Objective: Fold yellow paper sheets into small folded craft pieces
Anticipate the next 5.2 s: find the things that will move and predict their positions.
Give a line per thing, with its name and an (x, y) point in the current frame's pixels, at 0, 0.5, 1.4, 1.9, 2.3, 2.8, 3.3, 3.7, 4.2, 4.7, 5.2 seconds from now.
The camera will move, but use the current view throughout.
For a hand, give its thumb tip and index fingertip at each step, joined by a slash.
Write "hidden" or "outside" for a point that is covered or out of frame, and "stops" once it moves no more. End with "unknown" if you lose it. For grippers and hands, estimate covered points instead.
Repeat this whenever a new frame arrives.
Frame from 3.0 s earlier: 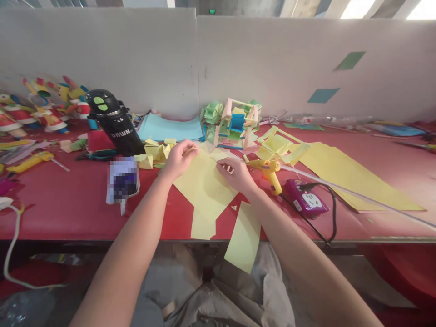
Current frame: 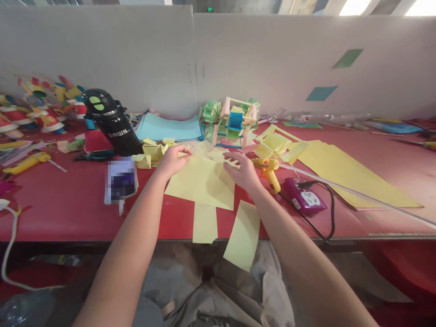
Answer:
yellow square paper sheet: (202, 181) (205, 191) (186, 172) (193, 152) (209, 159) (203, 173) (184, 175) (182, 180) (169, 179) stops
yellow square paper sheet: hidden hidden hidden hidden hidden (218, 169) (220, 174) (221, 177) (217, 182) stops
left hand: (192, 156)/(192, 156) (208, 165)/(211, 165) (182, 151)/(185, 154) (173, 137)/(172, 141) (191, 149)/(185, 141) (213, 148)/(222, 149) (173, 158)/(170, 135) (187, 156)/(185, 162) (200, 167)/(206, 161) (198, 163)/(203, 162) (195, 164)/(202, 163)
right hand: (225, 164)/(222, 156) (217, 170)/(212, 172) (229, 168)/(229, 170) (221, 157)/(216, 164) (226, 156)/(221, 164) (227, 154)/(218, 163) (230, 163)/(229, 157) (230, 168)/(227, 155) (227, 174)/(222, 167) (230, 173)/(226, 166) (231, 173)/(230, 161)

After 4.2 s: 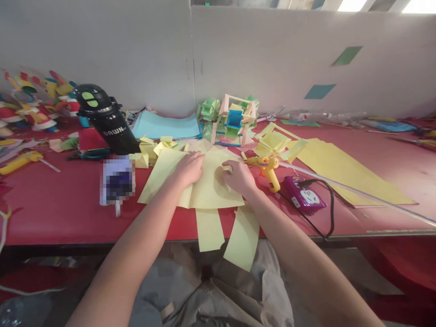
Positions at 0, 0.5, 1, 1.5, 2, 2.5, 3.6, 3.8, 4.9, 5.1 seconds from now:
yellow square paper sheet: (168, 178) (167, 177) (166, 177) (166, 177) (166, 175) (166, 172) (168, 170) (168, 170) (169, 165) (169, 164)
yellow square paper sheet: (217, 181) (217, 183) (217, 183) (214, 183) (216, 180) (217, 176) (218, 174) (216, 174) (218, 168) (215, 164)
right hand: (226, 173)/(221, 165) (230, 172)/(226, 165) (231, 171)/(229, 160) (228, 174)/(224, 166) (227, 166)/(223, 161) (229, 172)/(223, 164) (231, 170)/(226, 161) (230, 173)/(224, 164) (227, 172)/(223, 164) (223, 169)/(225, 158)

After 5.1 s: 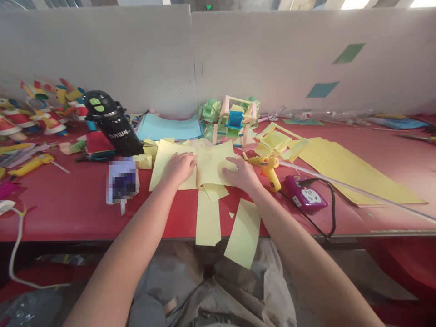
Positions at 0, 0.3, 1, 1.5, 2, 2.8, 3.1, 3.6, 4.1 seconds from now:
yellow square paper sheet: (171, 164) (172, 163) (172, 159) (171, 159) (171, 159) (171, 160) (171, 160) (168, 155) (183, 139)
yellow square paper sheet: (216, 164) (218, 166) (218, 162) (219, 163) (220, 165) (222, 164) (223, 164) (219, 178) (219, 178)
left hand: (195, 162)/(198, 161) (196, 164)/(198, 158) (197, 163)/(197, 157) (197, 163)/(196, 156) (198, 164)/(194, 155) (197, 164)/(193, 156) (196, 163)/(194, 156) (188, 149)/(191, 146) (164, 124)/(177, 124)
right hand: (224, 169)/(226, 159) (229, 172)/(226, 159) (223, 169)/(228, 154) (230, 171)/(227, 157) (232, 173)/(226, 158) (232, 172)/(228, 156) (233, 171)/(228, 156) (245, 145)/(230, 137) (234, 146)/(229, 138)

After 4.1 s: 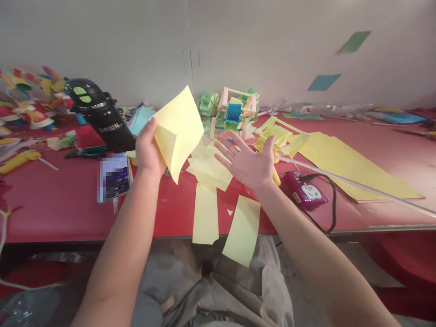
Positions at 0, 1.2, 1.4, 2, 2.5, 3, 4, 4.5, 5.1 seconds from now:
yellow square paper sheet: (178, 133) (191, 138) (193, 141) (206, 149) (211, 152) (207, 161) (204, 147) (221, 142) (216, 154)
left hand: (156, 116)/(171, 116) (166, 128)/(187, 124) (168, 130)/(185, 128) (193, 146)/(194, 144) (199, 159)/(202, 148) (195, 133)/(214, 143) (175, 125)/(202, 133) (173, 125)/(193, 130) (202, 146)/(196, 138)
right hand: (233, 140)/(228, 132) (268, 131)/(222, 136) (263, 130)/(226, 132) (254, 131)/(230, 137) (232, 147)/(235, 139) (213, 162)/(205, 154) (212, 168)/(204, 152) (232, 146)/(229, 150) (225, 150)/(220, 151)

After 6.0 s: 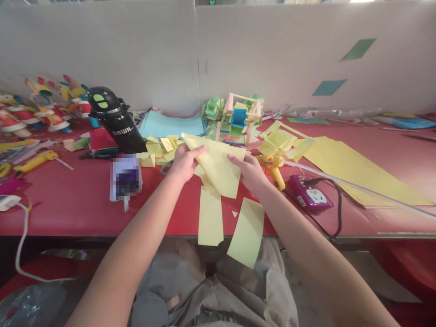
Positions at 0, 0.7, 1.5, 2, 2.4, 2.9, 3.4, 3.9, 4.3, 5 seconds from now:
left hand: (207, 147)/(202, 142) (206, 143)/(202, 142) (210, 146)/(204, 144) (208, 145)/(200, 142) (210, 144)/(201, 144) (202, 140)/(196, 141) (197, 146)/(192, 140) (194, 145)/(190, 139) (191, 138)/(188, 139) (181, 133)/(182, 131)

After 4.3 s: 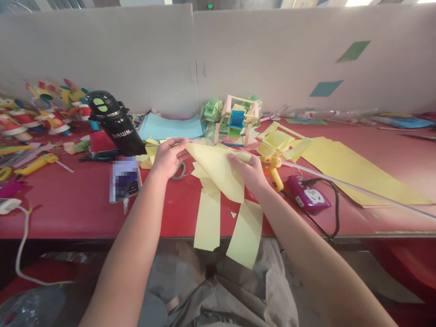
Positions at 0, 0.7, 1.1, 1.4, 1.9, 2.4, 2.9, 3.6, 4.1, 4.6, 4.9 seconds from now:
yellow square paper sheet: (221, 167) (221, 166) (222, 166) (218, 165) (219, 165) (222, 162) (220, 165) (218, 165) (221, 159) (225, 154) (227, 152)
left hand: (190, 140)/(186, 141) (179, 136)/(181, 133) (206, 148)/(201, 148) (195, 136)/(193, 147) (186, 134)/(186, 141) (206, 145)/(200, 148) (193, 138)/(193, 147) (189, 135)/(189, 142) (211, 146)/(208, 153) (219, 152)/(212, 164) (223, 157)/(218, 165)
right hand: (229, 154)/(228, 157) (230, 153)/(228, 157) (232, 153)/(229, 157) (229, 153)/(227, 156) (229, 153)/(227, 156) (234, 150)/(231, 152) (231, 152)/(227, 154) (229, 153)/(226, 154) (237, 149)/(234, 148) (242, 147)/(239, 146) (245, 145)/(242, 145)

